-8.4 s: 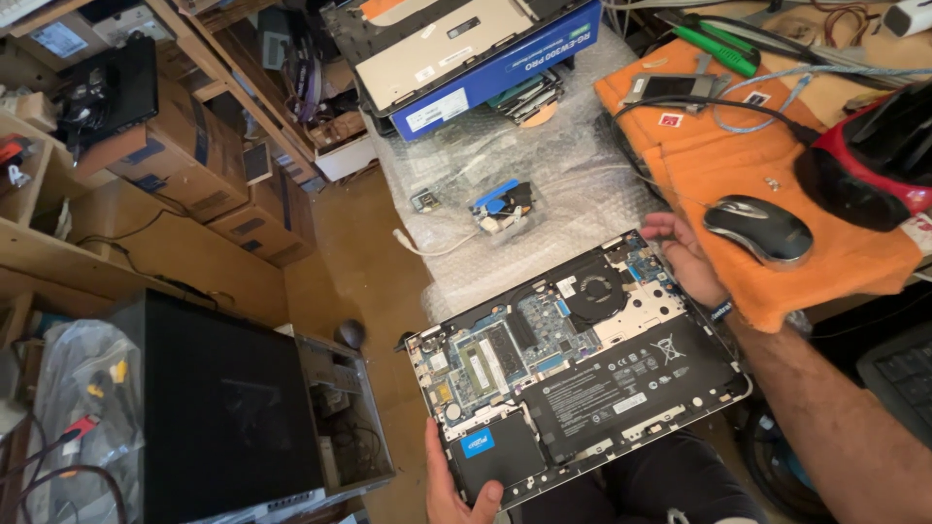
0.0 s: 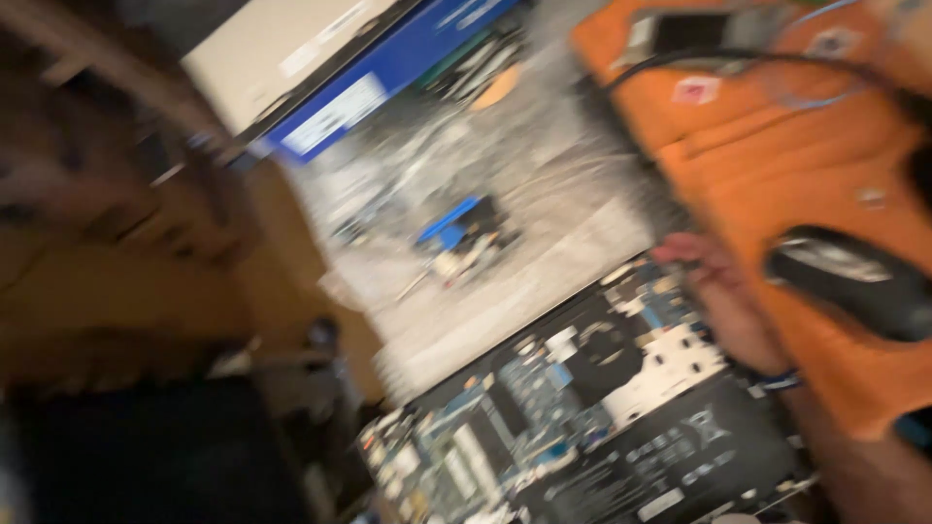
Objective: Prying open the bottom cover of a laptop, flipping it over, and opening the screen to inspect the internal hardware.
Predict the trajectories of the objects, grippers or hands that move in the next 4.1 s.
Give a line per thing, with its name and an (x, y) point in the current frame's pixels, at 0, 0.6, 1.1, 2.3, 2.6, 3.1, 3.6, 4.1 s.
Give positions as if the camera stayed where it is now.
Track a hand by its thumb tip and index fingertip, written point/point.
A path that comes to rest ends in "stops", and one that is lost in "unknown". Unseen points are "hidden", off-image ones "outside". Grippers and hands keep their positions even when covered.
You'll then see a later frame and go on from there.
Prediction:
laptop with exposed internals: (590, 429) (590, 451) (600, 460) (585, 450) (584, 447) (573, 406) (583, 447) (589, 460)
left hand: (418, 519)/(428, 499) outside outside outside outside outside outside outside
right hand: (694, 276)/(670, 242) (684, 260)/(666, 237) (684, 265)/(679, 236) outside/(788, 447) (797, 522)/(788, 443) outside outside outside

